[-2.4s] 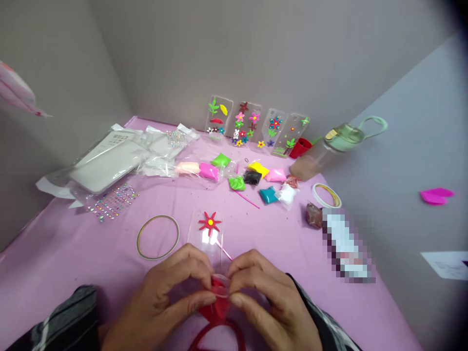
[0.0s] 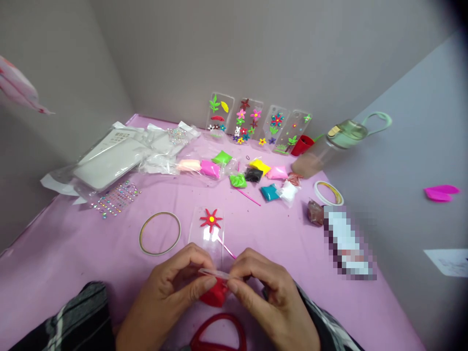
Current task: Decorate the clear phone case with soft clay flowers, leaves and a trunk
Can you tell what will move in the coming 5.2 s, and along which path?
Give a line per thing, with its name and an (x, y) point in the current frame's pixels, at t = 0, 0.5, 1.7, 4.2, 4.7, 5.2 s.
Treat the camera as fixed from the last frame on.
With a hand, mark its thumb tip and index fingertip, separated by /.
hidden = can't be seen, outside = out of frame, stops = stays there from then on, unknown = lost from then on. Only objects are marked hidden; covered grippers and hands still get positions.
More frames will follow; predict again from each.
small bag of red clay: (215, 292) (214, 300) (217, 315) (224, 301) (293, 228) (293, 228)
left hand: (216, 276)/(213, 281) (219, 278)/(214, 285) (218, 281)/(217, 293) (216, 277)/(213, 285) (207, 264)/(211, 261) (200, 259)/(205, 253)
right hand: (228, 278)/(229, 295) (231, 274)/(231, 294) (226, 282)/(224, 298) (225, 272)/(220, 284) (290, 189)/(283, 196) (239, 190)/(244, 174)

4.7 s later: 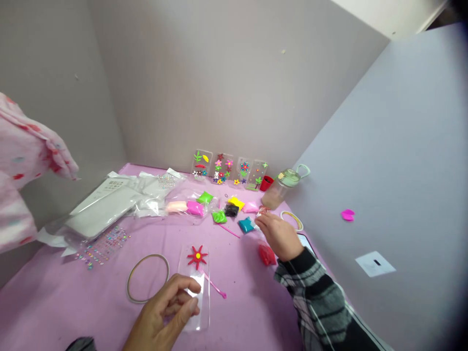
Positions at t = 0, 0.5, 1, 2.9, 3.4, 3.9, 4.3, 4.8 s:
small bag of green clay: (219, 216) (222, 219) (206, 318) (222, 295) (211, 297) (219, 304) (225, 295) (221, 297)
left hand: (197, 294)/(200, 294) (191, 291)/(194, 288) (204, 306)/(199, 325) unknown
right hand: (258, 221)/(255, 227) (220, 226)/(223, 211) (204, 321)/(204, 316) (207, 335)/(218, 332) (213, 317)/(218, 338) (219, 304)/(214, 292) (223, 297)/(219, 289) (218, 295)/(215, 292)

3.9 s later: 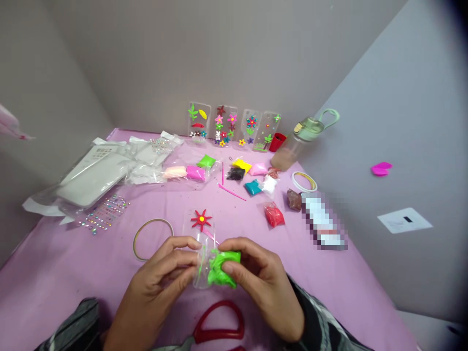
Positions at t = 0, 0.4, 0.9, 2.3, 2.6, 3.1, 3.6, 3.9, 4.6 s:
small bag of green clay: (221, 268) (227, 259) (223, 261) (208, 273) (208, 260) (208, 272) (214, 261) stops
lump of green clay: hidden hidden hidden hidden (188, 261) (190, 271) (168, 256) (165, 262) (152, 259)
left hand: (196, 268)/(202, 275) (203, 268)/(204, 263) (194, 264)/(203, 265) (192, 274)/(195, 279) (189, 261)/(198, 259) (196, 269)/(205, 272) (177, 247)/(178, 238) (170, 240)/(183, 250) (162, 233)/(161, 256)
right hand: (222, 265)/(217, 254) (227, 258)/(222, 252) (221, 256)/(218, 254) (207, 276)/(203, 268) (211, 274)/(203, 254) (210, 278)/(199, 273) (218, 273)/(221, 256) (221, 265)/(224, 252) (219, 265)/(226, 254)

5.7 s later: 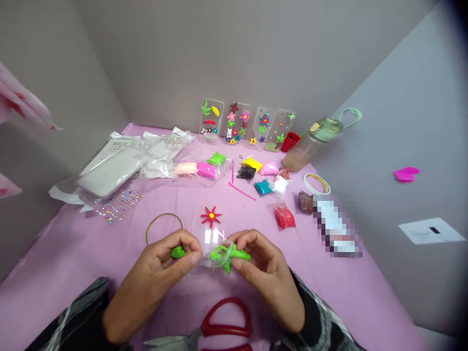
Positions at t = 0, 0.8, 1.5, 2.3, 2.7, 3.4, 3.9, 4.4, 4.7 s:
small bag of green clay: (228, 255) (227, 256) (227, 256) (226, 278) (224, 282) (233, 269) (280, 213) (271, 208) (271, 208)
lump of green clay: (178, 253) (182, 249) (184, 266) (195, 266) (192, 267) (194, 247) (206, 261) (217, 276) (226, 261)
left hand: (202, 252)/(197, 259) (199, 240)/(192, 259) (207, 260)/(198, 282) (221, 274)/(215, 279) (215, 265)/(207, 285) (211, 255)/(208, 237) (213, 264)/(207, 259) (221, 268)/(212, 253) (222, 269)/(217, 260)
right hand: (230, 263)/(238, 257) (232, 261)/(240, 254) (232, 264)/(240, 257) (227, 261)/(228, 272) (228, 260)/(227, 273) (232, 253)/(231, 265) (247, 248)/(240, 236) (216, 286)/(213, 267) (229, 265)/(225, 265)

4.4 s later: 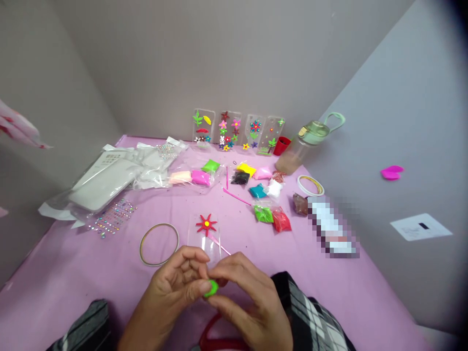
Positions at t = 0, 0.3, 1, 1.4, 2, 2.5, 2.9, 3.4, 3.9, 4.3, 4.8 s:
lump of green clay: (211, 288) (219, 271) (218, 277) (221, 272) (218, 275) (214, 277) (218, 279) (219, 277) (215, 281) (214, 283) (234, 272)
left hand: (214, 279)/(206, 263) (215, 280)/(211, 270) (216, 275)/(212, 277) (202, 255)/(210, 269) (215, 275)/(214, 269) (208, 281)/(217, 278) (206, 282)/(219, 279) (208, 283)/(219, 279) (211, 286)/(219, 280) (207, 287)/(217, 284) (205, 280)/(215, 281)
right hand: (210, 299)/(206, 279) (222, 275)/(218, 276) (218, 278)/(216, 278) (224, 272)/(223, 273) (219, 277)/(217, 276) (213, 285)/(215, 283) (210, 286)/(217, 280) (213, 283)/(223, 278) (215, 274)/(220, 276) (212, 281)/(221, 275) (222, 272)/(227, 269)

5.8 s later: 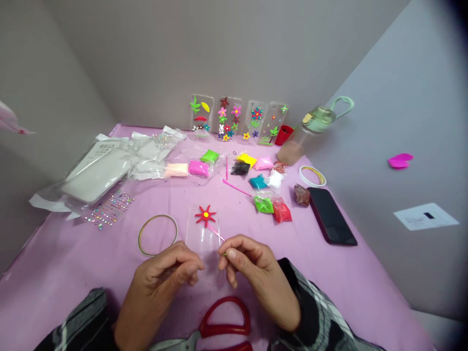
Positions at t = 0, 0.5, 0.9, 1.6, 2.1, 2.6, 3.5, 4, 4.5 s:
lump of green clay: (224, 254) (224, 255) (225, 255) (225, 255) (224, 256) (226, 251) (220, 254) (210, 265) (211, 268)
tiny green clay leaf: (199, 255) (196, 254) (195, 253) (195, 252) (194, 241) (196, 240) (194, 241) (194, 241) hidden
left hand: (197, 259)/(203, 274) (196, 257)/(195, 277) (195, 254)/(198, 258) (193, 247)/(195, 259) (194, 243)/(196, 242) (194, 238)/(197, 237) (188, 237)/(195, 231) (207, 264)/(217, 263) (211, 269)/(218, 269)
right hand: (225, 249)/(219, 256) (226, 248)/(219, 257) (225, 249)/(218, 258) (225, 250)/(219, 258) (223, 249)/(218, 256) (220, 253)/(216, 251) (217, 257)/(218, 252) (212, 263)/(220, 264) (208, 272)/(221, 262)

